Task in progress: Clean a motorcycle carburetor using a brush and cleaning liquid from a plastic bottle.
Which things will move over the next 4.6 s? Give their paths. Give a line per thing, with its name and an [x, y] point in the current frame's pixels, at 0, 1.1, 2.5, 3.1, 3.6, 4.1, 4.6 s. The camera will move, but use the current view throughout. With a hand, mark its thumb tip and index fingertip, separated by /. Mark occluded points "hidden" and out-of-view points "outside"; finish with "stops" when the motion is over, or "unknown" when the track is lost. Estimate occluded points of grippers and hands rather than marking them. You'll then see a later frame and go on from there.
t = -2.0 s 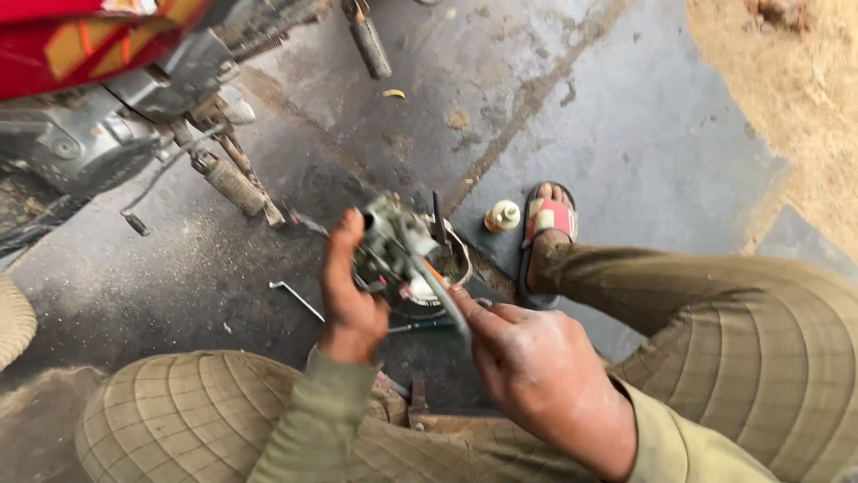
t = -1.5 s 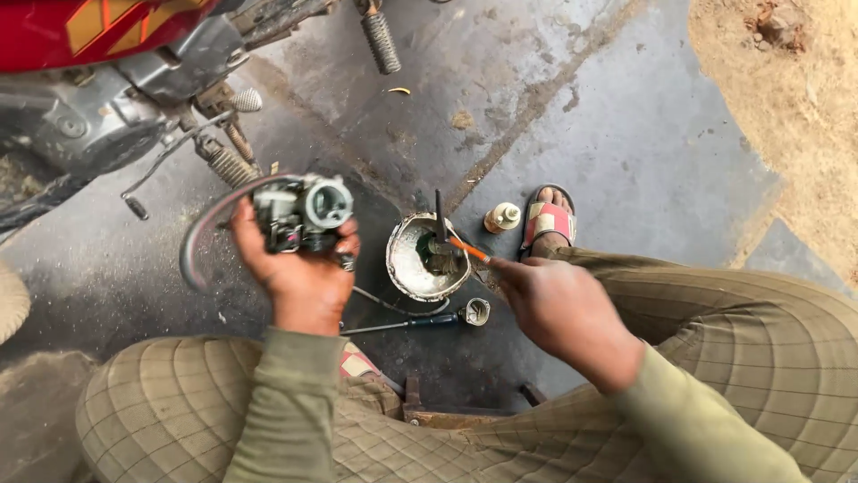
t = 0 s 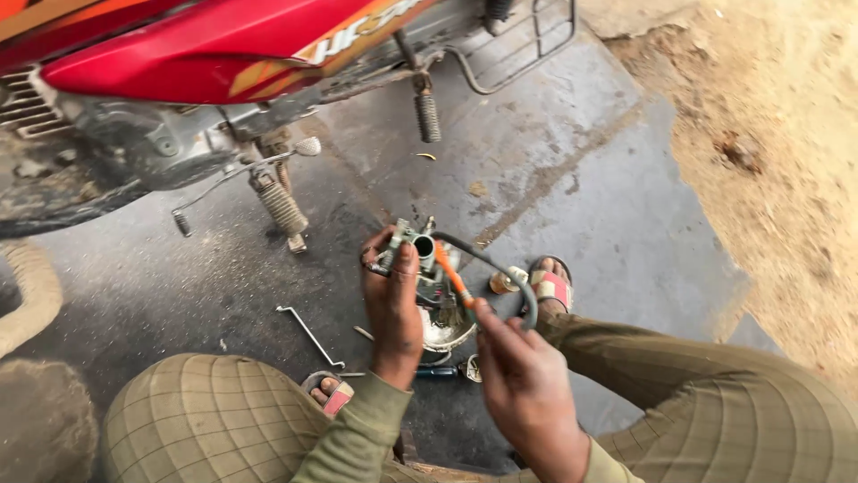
metal carburetor with hose: [418, 264] [424, 260] [441, 265] [447, 271] [442, 265] [426, 268] [439, 270]
black-handled paintbrush: hidden hidden [538, 282] [524, 263] [520, 276] [513, 321] [497, 285]
orange and teal toothbrush: [459, 286] hidden [461, 320] stops
left hand: [403, 250]/[404, 229] [384, 238]/[417, 227] [453, 252]/[435, 222] [441, 256]/[433, 239] [437, 247]/[430, 228] [410, 238]/[424, 255] [436, 247]/[432, 252]
right hand: [481, 341]/[474, 303] [461, 295]/[464, 296] [518, 270]/[520, 261] [498, 260]/[496, 257] [502, 270]/[499, 267] [499, 333]/[497, 313] [480, 290]/[490, 271]

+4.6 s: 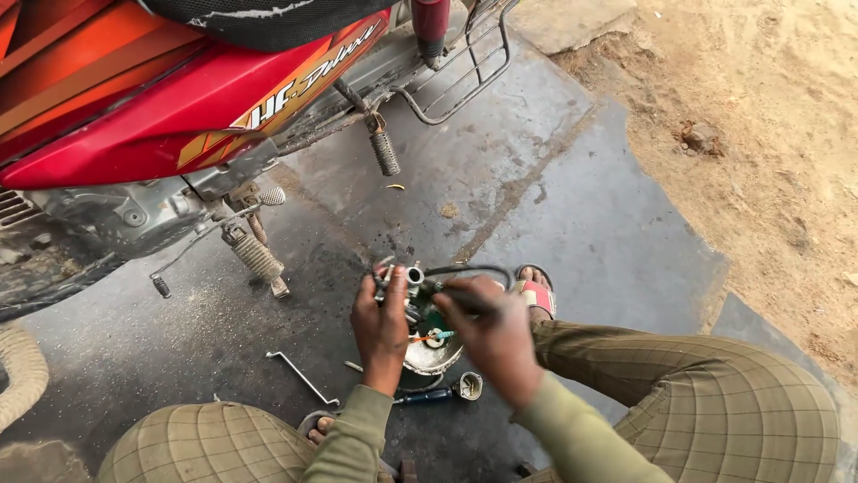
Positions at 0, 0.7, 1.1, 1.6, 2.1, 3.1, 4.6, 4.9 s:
black-handled paintbrush: [464, 298] [460, 299] [463, 309] [483, 305] [494, 320] [439, 316] [460, 315] [472, 310]
left hand: [400, 269]/[401, 273] [396, 278]/[401, 271] [385, 274]/[401, 269] [380, 275]/[399, 266] [398, 282]/[401, 264] [376, 266]/[385, 267] [396, 267]/[398, 273] [370, 263]/[383, 260]
right hand: [443, 306]/[450, 286] [433, 307]/[437, 287] [441, 314]/[444, 295] [463, 335]/[450, 308] [463, 348]/[449, 330] [435, 325]/[441, 315] [451, 326]/[453, 305] [455, 321]/[459, 301]

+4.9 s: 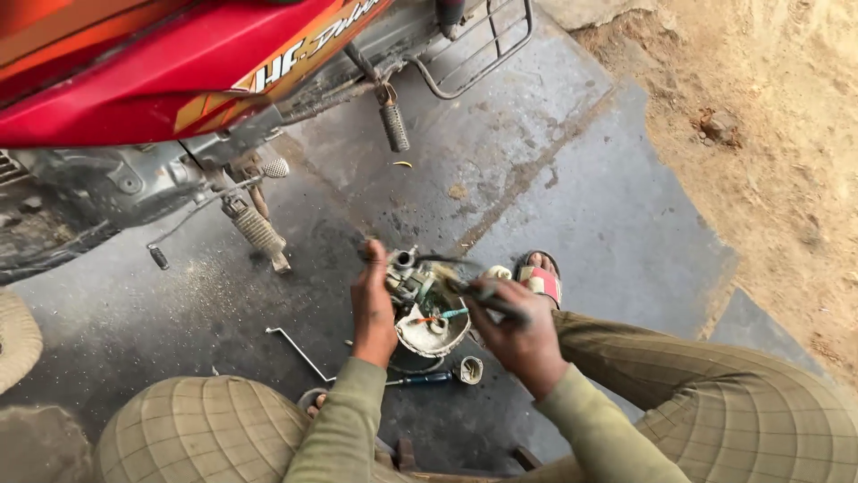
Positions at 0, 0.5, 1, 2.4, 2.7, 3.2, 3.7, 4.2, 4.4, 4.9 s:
metal carburetor with hose: [406, 278] [410, 279] [411, 287] [421, 304] [433, 314] [437, 310] [456, 287] [440, 281] [423, 278] [420, 296]
black-handled paintbrush: [480, 295] [463, 313] [456, 341] [528, 274] [525, 288] [525, 252] [473, 253] [474, 256] [470, 247] [491, 256]
left hand: [373, 243]/[386, 240] [385, 237]/[402, 254] [388, 242]/[409, 257] [404, 280]/[445, 268] [418, 289]/[449, 278] [439, 296]/[440, 271] [447, 301]/[452, 271] [415, 259]/[403, 249] [401, 261]/[410, 258] [384, 265]/[430, 271]
right hand: [462, 307]/[467, 286] [451, 324]/[444, 312] [459, 332]/[448, 318] [508, 294]/[502, 277] [486, 304]/[491, 282] [506, 263]/[504, 249] [485, 250]/[469, 244] [484, 249]/[471, 245] [483, 240]/[471, 240] [431, 303]/[429, 294]

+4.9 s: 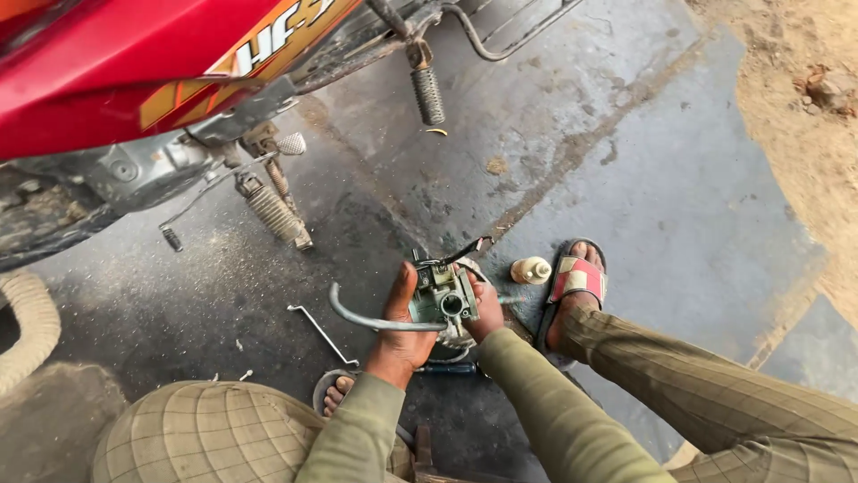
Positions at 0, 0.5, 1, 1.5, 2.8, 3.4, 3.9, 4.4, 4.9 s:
metal carburetor with hose: [442, 298] [442, 269] [437, 261] [446, 273] [429, 267] [433, 271] [430, 270] [441, 275] [446, 276]
black-handled paintbrush: [528, 259] [562, 284] [553, 293] [543, 304] [554, 322] [543, 320] [494, 317] [502, 303] [498, 307]
left hand: [403, 262]/[456, 267] [401, 241]/[412, 228] [396, 236]/[409, 223] [412, 244]/[424, 257] [384, 244]/[428, 236] [389, 226]/[431, 246] [399, 234]/[429, 241] [412, 238]/[441, 249] [414, 235]/[447, 247]
right hand: [455, 287]/[453, 276] [528, 284]/[530, 258] [507, 303]/[513, 275] [502, 315]/[505, 286] [512, 328]/[522, 293] [506, 307]/[521, 277] [466, 323]/[473, 296] [476, 309]/[489, 285] [475, 309]/[481, 287]

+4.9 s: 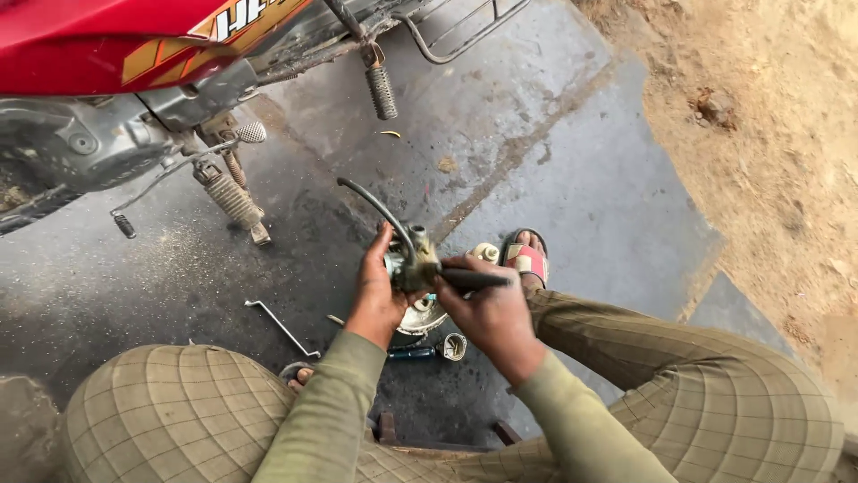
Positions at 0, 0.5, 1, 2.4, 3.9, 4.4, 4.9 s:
metal carburetor with hose: [412, 262] [405, 256] [404, 251] [376, 239] [399, 253] [387, 256] [387, 253]
black-handled paintbrush: [459, 276] [488, 281] [445, 286] [483, 248] [433, 287] [480, 271] [460, 305]
left hand: [382, 222]/[412, 236] [369, 223]/[401, 230] [372, 218]/[399, 231] [383, 221]/[390, 223] [376, 221]/[403, 239] [353, 219]/[391, 230] [346, 227]/[404, 238]
right hand: [439, 279]/[443, 259] [461, 290]/[459, 279] [435, 299]/[426, 280] [465, 252]/[470, 237] [419, 292]/[414, 271] [440, 287]/[441, 262] [435, 313]/[439, 289]

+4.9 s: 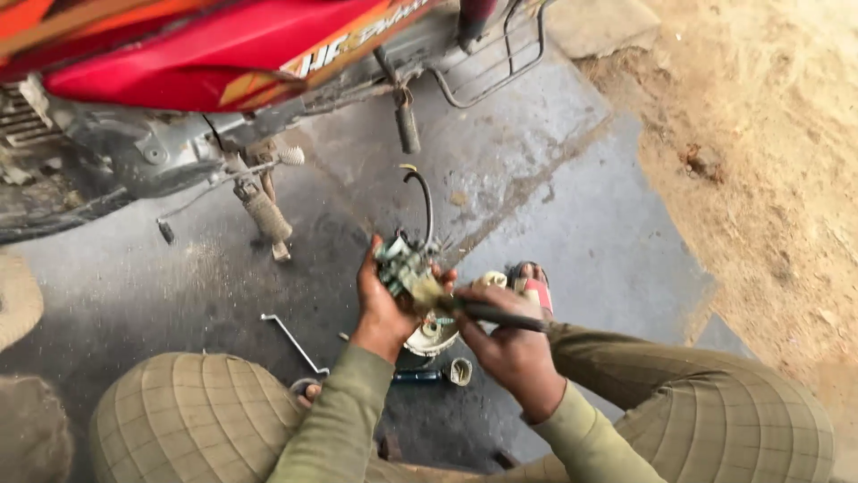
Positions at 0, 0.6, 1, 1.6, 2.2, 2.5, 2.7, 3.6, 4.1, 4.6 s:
black-handled paintbrush: [477, 310] [495, 311] [484, 318] [472, 304] [502, 265] [450, 294] [453, 292] [474, 276] [474, 293] [499, 293]
left hand: [371, 239]/[422, 252] [380, 245]/[433, 250] [372, 246]/[430, 253] [378, 241]/[444, 248] [370, 248]/[430, 250] [373, 243]/[414, 255] [384, 246]/[421, 263] [387, 240]/[429, 252] [390, 250]/[420, 255] [389, 254]/[426, 266]
right hand: [454, 317]/[459, 295] [457, 312]/[461, 295] [457, 318]/[462, 300] [450, 304]/[455, 288] [484, 270]/[490, 266] [437, 299]/[446, 299] [428, 310]/[431, 310] [462, 292]/[460, 271] [464, 305]/[460, 282] [480, 293]/[472, 274]

